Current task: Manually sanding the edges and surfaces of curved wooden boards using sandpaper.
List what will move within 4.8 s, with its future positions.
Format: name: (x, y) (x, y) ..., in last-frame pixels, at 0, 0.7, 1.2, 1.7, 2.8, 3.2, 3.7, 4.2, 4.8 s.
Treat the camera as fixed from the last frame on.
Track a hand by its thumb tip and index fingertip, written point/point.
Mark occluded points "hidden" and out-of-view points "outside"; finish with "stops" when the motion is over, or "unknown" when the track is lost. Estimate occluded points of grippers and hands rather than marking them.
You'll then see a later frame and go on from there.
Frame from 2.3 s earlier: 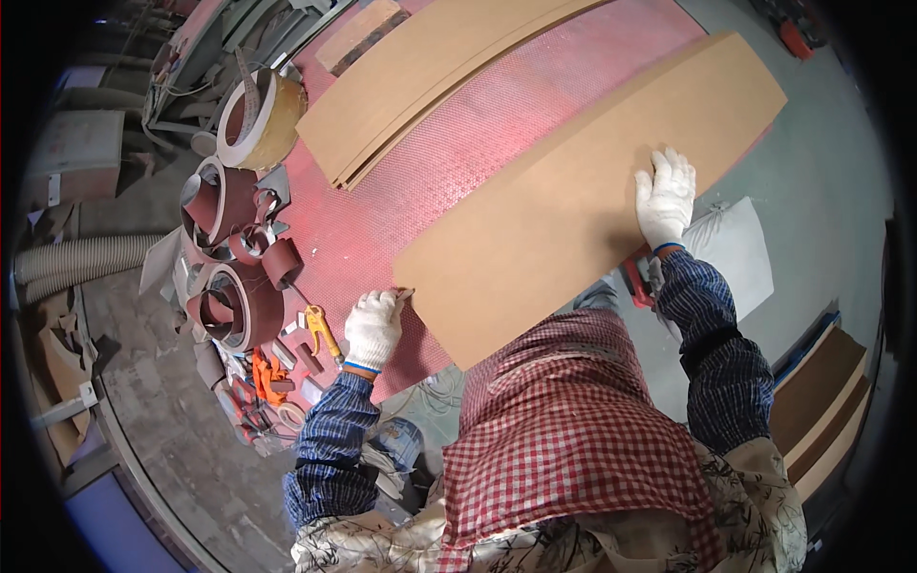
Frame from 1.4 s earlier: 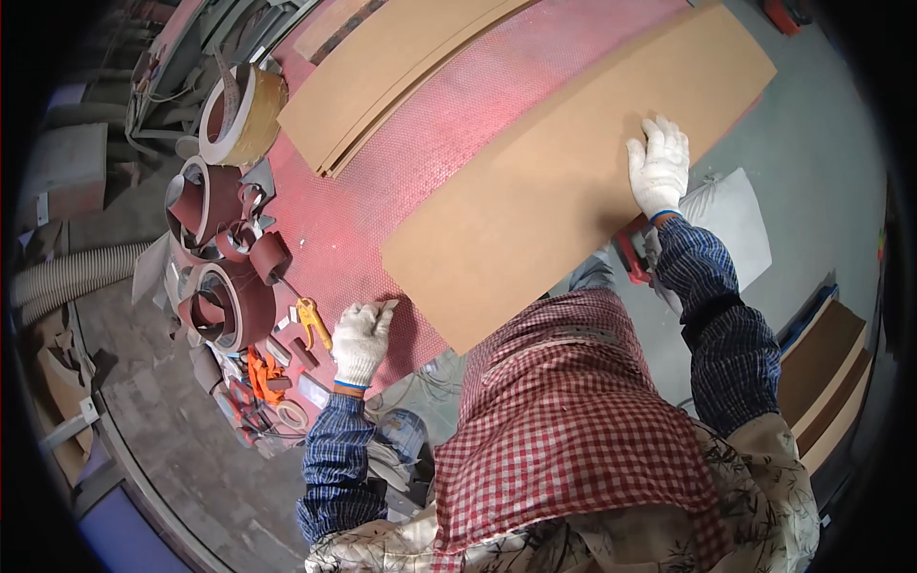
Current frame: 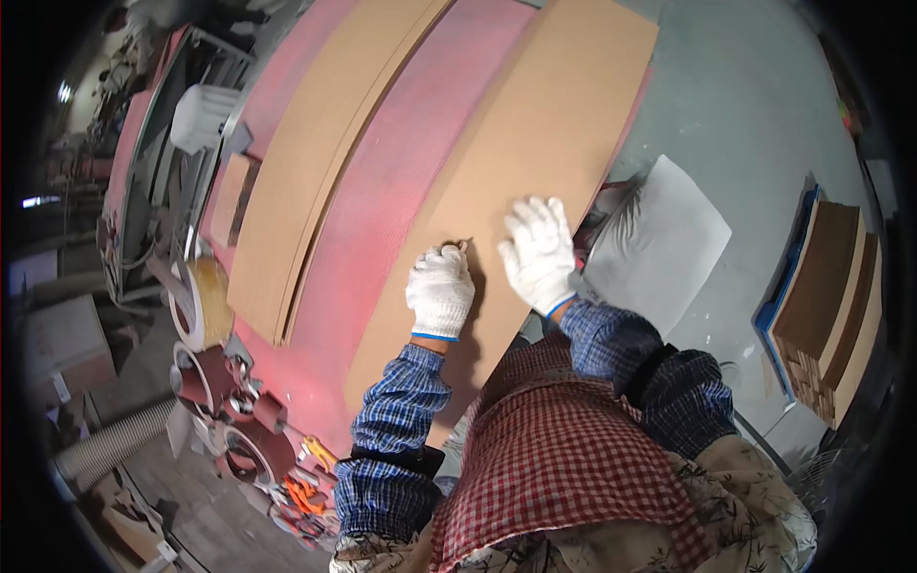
small folded sandpaper piece: (458, 245) (558, 40) outside (564, 8) (407, 337) (380, 393) (392, 402) (398, 398) (443, 311)
left hand: (462, 256)/(451, 259) (563, 42)/(545, 52) outside (573, 8)/(557, 18) (409, 341)/(400, 346) (383, 400)/(375, 402) (392, 415)/(383, 415) (401, 407)/(393, 409) (445, 325)/(435, 325)
right hand: (507, 247)/(513, 220) (491, 298)/(485, 281) (484, 324)/(472, 304) (487, 305)/(477, 292) (515, 246)/(510, 236) (530, 238)/(526, 225) (533, 236)/(529, 225) (533, 237)/(528, 225) (512, 261)/(508, 247)

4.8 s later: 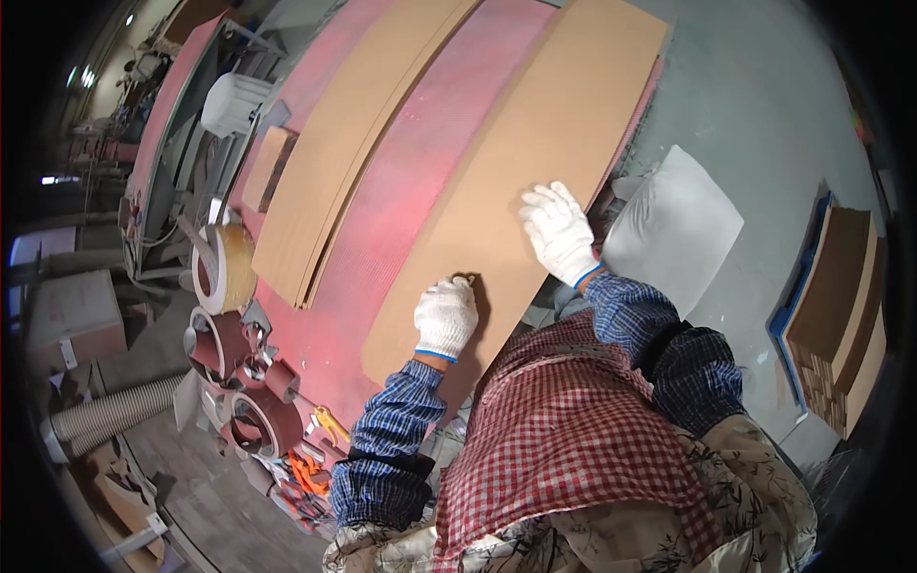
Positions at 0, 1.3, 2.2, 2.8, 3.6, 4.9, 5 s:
small folded sandpaper piece: (466, 279) (582, 57) outside (569, 55) (447, 310) (424, 399) (429, 394)
left hand: (467, 293)/(457, 294) (588, 57)/(576, 65) (603, 3)/(593, 13) (574, 55)/(558, 65) (450, 315)/(438, 320) (425, 409)/(415, 409) (430, 405)/(420, 406)
right hand: (531, 226)/(527, 213) (503, 317)/(487, 311) (510, 340)/(492, 329) (517, 324)/(501, 312) (556, 274)/(542, 264) (576, 253)/(563, 245) (577, 254)/(564, 245)

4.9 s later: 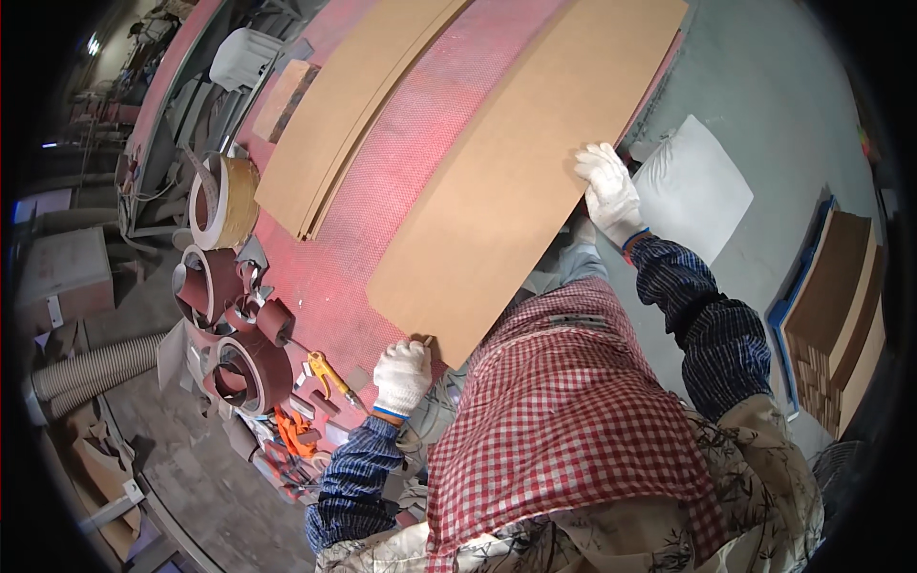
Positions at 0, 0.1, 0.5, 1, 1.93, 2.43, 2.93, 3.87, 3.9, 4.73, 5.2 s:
small folded sandpaper piece: (426, 341) (431, 335) (469, 272) (519, 173) outside outside (550, 102) (390, 369) (391, 373) (427, 355) (496, 239)
left hand: (426, 352)/(414, 353) (432, 347)/(421, 348) (471, 287)/(459, 288) (522, 185)/(509, 186) outside/(615, 3) (626, 4)/(613, 11) (553, 107)/(537, 113) (394, 374)/(382, 376) (395, 376)/(383, 378) (431, 363)/(420, 363) (500, 253)/(487, 254)
right hand: (595, 183)/(583, 170) (596, 183)/(584, 170) (588, 197)/(576, 181) (554, 248)/(537, 228) (491, 341)/(470, 333) (487, 335)/(471, 329) (538, 276)/(519, 260) (588, 210)/(578, 188) (587, 210)/(577, 188) (582, 210)/(579, 190) (568, 238)/(560, 211)

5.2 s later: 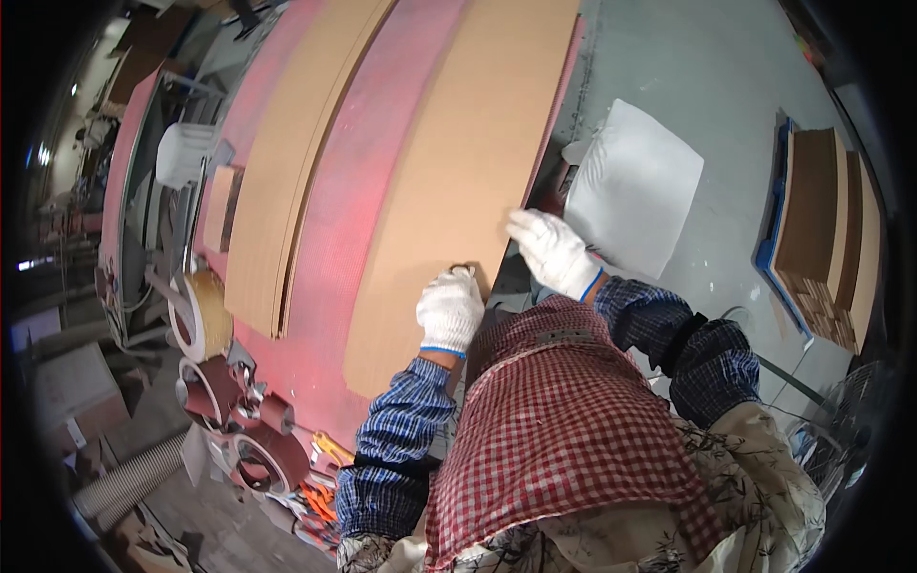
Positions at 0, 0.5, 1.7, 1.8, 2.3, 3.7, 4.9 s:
long curved wooden board: (458, 179) (458, 179) (458, 179) (458, 179) (458, 179) (470, 195) (380, 175)
small folded sandpaper piece: (464, 269) (518, 102) (542, 15) (539, 21) (479, 204) (361, 373) hidden
left hand: (471, 282)/(460, 285) (522, 106)/(511, 118) (541, 22)/(534, 27) (538, 27)/(531, 33) (481, 212)/(471, 218) (379, 374)/(373, 372) (327, 445)/(322, 441)
right hand: (528, 250)/(514, 228) (516, 307)/(494, 293) (504, 327)/(483, 323) (505, 326)/(482, 324) (529, 283)/(514, 278) (504, 262)/(513, 273) (396, 229)/(392, 227)

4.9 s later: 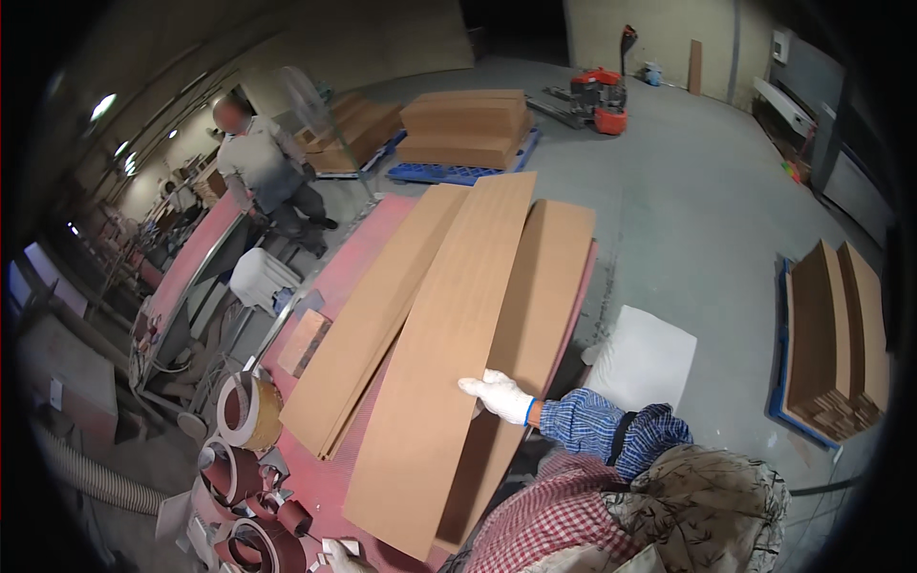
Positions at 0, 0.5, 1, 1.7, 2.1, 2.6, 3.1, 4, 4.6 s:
long curved wooden board: (447, 351) (378, 321) (380, 306) stops
small folded sandpaper piece: hidden hidden (433, 549) (401, 518) (398, 512) (418, 475) (469, 378) (524, 234) (533, 203)
left hand: (344, 548)/(338, 545) outside (415, 553)/(430, 556) (400, 522)/(395, 528) (402, 518)/(392, 520) (422, 482)/(415, 484) (468, 383)/(465, 388) (525, 239)/(522, 244) (531, 209)/(529, 211)
right hand: (460, 382)/(455, 382) (384, 342)/(380, 344) (400, 381)/(393, 390) (556, 391)/(550, 390) (565, 378)/(564, 379) (544, 355)/(560, 346) (538, 360)/(553, 354) (536, 373)/(544, 377) (532, 374)/(539, 382)

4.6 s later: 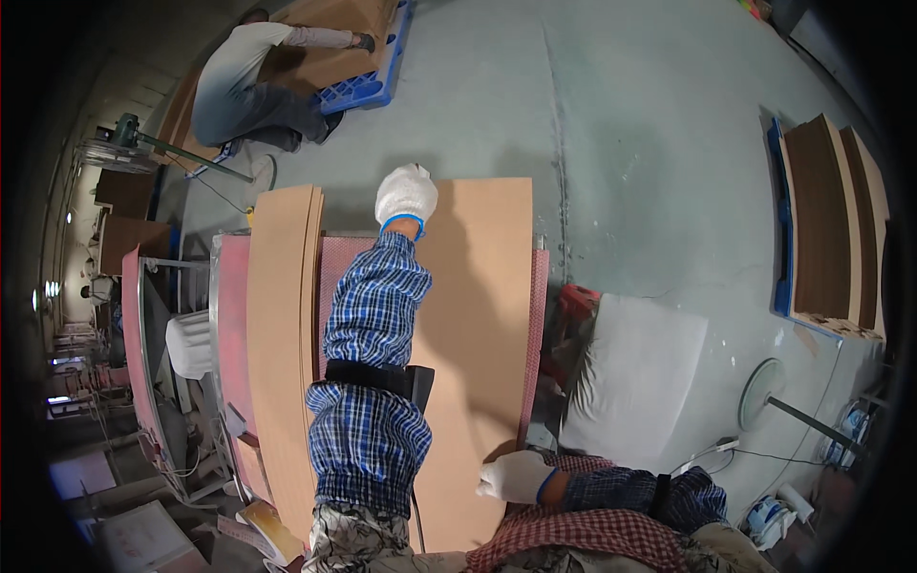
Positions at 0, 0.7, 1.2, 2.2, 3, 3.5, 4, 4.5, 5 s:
small folded sandpaper piece: (420, 168) (410, 429) (414, 544) (428, 561) (426, 535) (423, 487) (415, 406) (413, 267) (416, 173)
left hand: (419, 183)/(417, 181) (415, 436)/(408, 437) (418, 548)/(412, 547) (434, 567)/(427, 567) (430, 541)/(427, 541) (428, 494)/(421, 495) (423, 413)/(415, 418) (420, 280)/(413, 282) (418, 202)/(416, 196)
right hand: (482, 490)/(493, 484) (481, 482)/(494, 471) (490, 456)/(500, 436) (494, 444)/(511, 422) (487, 459)/(503, 441) (476, 482)/(492, 467) (470, 513)/(485, 502) (481, 524)/(476, 521) (479, 523)/(481, 519)

